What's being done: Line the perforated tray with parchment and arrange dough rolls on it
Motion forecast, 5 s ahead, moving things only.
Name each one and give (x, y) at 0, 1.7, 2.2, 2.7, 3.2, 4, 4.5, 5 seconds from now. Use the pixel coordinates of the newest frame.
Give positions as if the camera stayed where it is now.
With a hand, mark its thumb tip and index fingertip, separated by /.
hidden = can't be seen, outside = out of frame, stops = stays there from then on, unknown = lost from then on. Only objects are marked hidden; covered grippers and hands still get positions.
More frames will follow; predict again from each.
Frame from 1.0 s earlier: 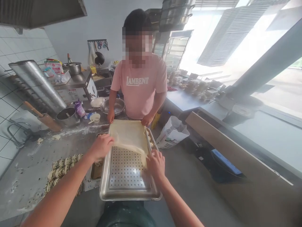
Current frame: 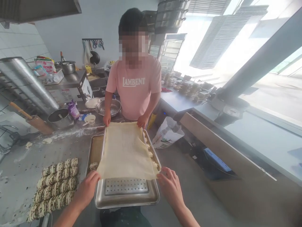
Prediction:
beige parchment liner sheet: (126, 153) (126, 165) (127, 162) (125, 155) stops
row of striped dough rolls: (52, 206) (52, 206) (52, 206) (52, 206) (52, 206) (57, 199) (57, 204) (67, 201)
left hand: (98, 178)/(101, 182) (104, 209)/(111, 203) (103, 210)/(111, 205) (77, 223)/(81, 212) (59, 201)/(65, 187) (42, 201)/(52, 191) (39, 202)/(46, 192) (49, 202)/(59, 191)

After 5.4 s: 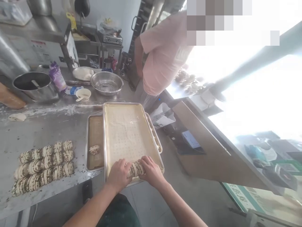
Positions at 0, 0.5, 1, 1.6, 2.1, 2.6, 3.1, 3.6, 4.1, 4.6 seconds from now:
row of striped dough rolls: (43, 178) (43, 178) (43, 178) (52, 170) (50, 177) (51, 173) (132, 153) (133, 150) stops
row of striped dough rolls: (44, 164) (44, 164) (44, 164) (44, 164) (44, 164) (44, 164) (44, 164) (44, 164) (44, 164) (49, 156)
left hand: (129, 175)/(131, 165) (132, 180)/(135, 168) (64, 179)/(66, 168) (34, 178)/(42, 164) (34, 185)/(39, 171) (38, 182)/(47, 169) (132, 158)/(132, 147) (104, 164)/(104, 154) (65, 153)/(69, 145) (32, 163)/(35, 152)
right hand: (140, 175)/(137, 164) (155, 170)/(155, 161) (79, 186)/(77, 172) (54, 177)/(59, 162) (52, 181)/(47, 170) (50, 177)/(53, 168) (139, 156)/(134, 147) (138, 155)/(137, 148) (67, 155)/(72, 145) (52, 160)/(54, 147)

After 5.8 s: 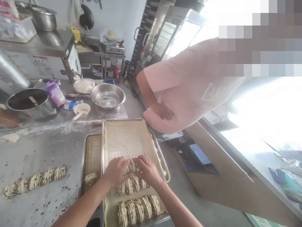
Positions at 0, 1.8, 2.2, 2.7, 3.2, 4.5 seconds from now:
row of striped dough rolls: (34, 182) (40, 173) (114, 155) (133, 146) (130, 146) (133, 146)
left hand: (129, 172)/(129, 162) (29, 181)/(35, 175) (109, 160)/(114, 151) (126, 152)/(128, 140) (111, 151)/(115, 148) (134, 150)/(137, 142)
right hand: (134, 171)/(133, 160) (36, 181)/(44, 170) (116, 161)/(117, 149) (140, 152)/(140, 139) (150, 149)/(147, 146) (151, 148)/(150, 137)

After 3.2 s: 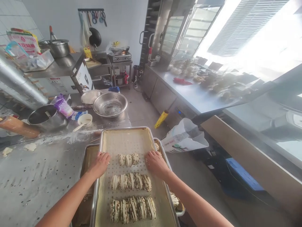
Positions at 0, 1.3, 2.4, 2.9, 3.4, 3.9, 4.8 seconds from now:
left hand: (105, 164)/(111, 161) (131, 165)/(134, 155) (119, 190)/(123, 173) (120, 188)/(126, 172) (126, 190)/(132, 175) (117, 208)/(120, 194) (97, 221)/(107, 205)
right hand: (151, 164)/(147, 160) (150, 165)/(149, 149) (141, 191)/(137, 173) (147, 191)/(141, 172) (144, 190)/(143, 171) (142, 193)/(140, 184) (162, 214)/(156, 202)

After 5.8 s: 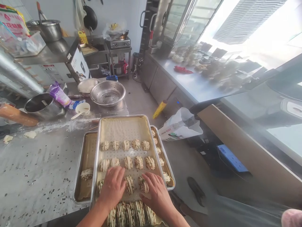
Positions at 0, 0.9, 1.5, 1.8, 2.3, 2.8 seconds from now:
left hand: (122, 179)/(125, 167) (110, 225)/(119, 202) (98, 224)/(105, 215) (113, 225)/(120, 207) (110, 226)/(118, 208) (132, 226)/(134, 204)
right hand: (144, 193)/(142, 175) (156, 225)/(142, 199) (165, 223)/(153, 208) outside/(143, 206) outside/(134, 206) outside/(141, 207)

